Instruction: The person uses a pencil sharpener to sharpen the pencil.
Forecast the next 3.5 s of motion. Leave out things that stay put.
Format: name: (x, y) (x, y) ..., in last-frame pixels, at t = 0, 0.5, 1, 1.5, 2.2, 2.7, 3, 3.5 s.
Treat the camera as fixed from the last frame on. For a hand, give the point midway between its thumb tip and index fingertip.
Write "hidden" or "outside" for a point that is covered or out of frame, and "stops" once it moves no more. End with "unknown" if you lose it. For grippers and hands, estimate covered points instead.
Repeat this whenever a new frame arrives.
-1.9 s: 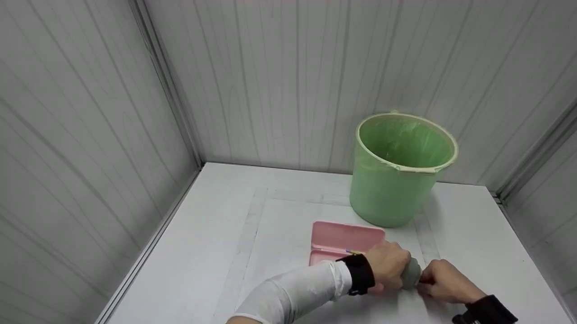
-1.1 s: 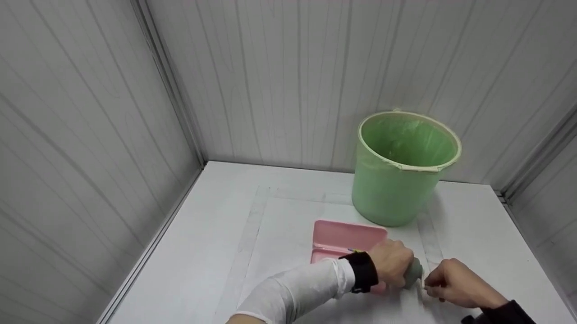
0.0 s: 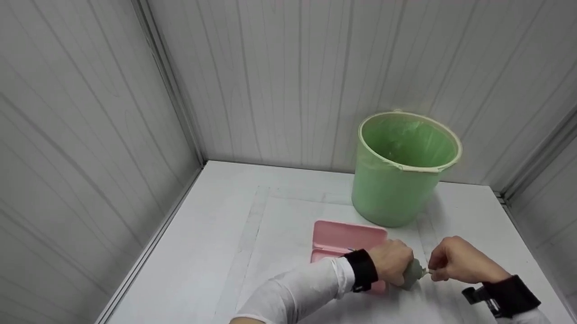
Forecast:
right hand: (427, 277) (429, 273) (427, 264) (425, 266) (422, 282) (418, 292) (419, 295) (426, 296)

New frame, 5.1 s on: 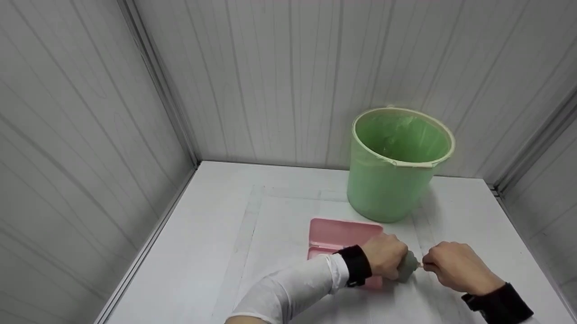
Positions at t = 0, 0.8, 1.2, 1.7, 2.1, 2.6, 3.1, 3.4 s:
right hand: (426, 269) (422, 259) (421, 258) (417, 272) (415, 281) (414, 288) (421, 288) (422, 279)

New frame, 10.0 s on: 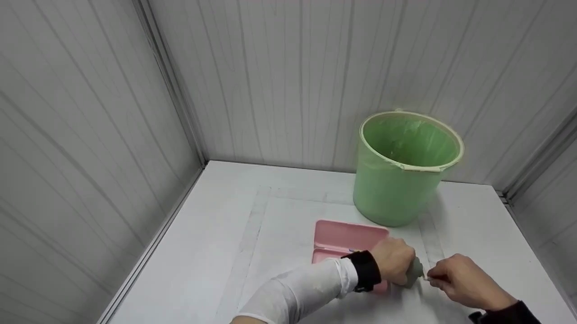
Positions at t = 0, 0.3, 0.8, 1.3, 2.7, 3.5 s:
right hand: (429, 284) (429, 278) (427, 264) (423, 262) (420, 289) (430, 291)

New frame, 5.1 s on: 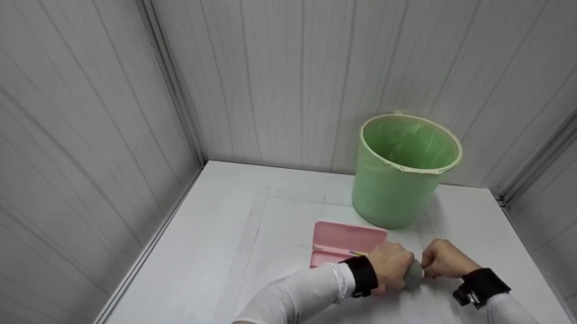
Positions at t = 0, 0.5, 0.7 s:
right hand: (422, 274) (421, 283) (420, 287)

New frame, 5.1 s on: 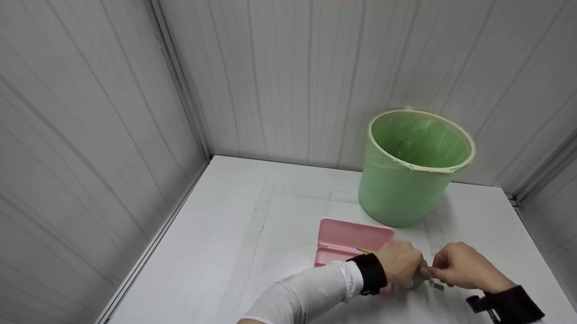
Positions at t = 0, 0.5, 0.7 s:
right hand: (427, 276) (435, 285) (437, 281)

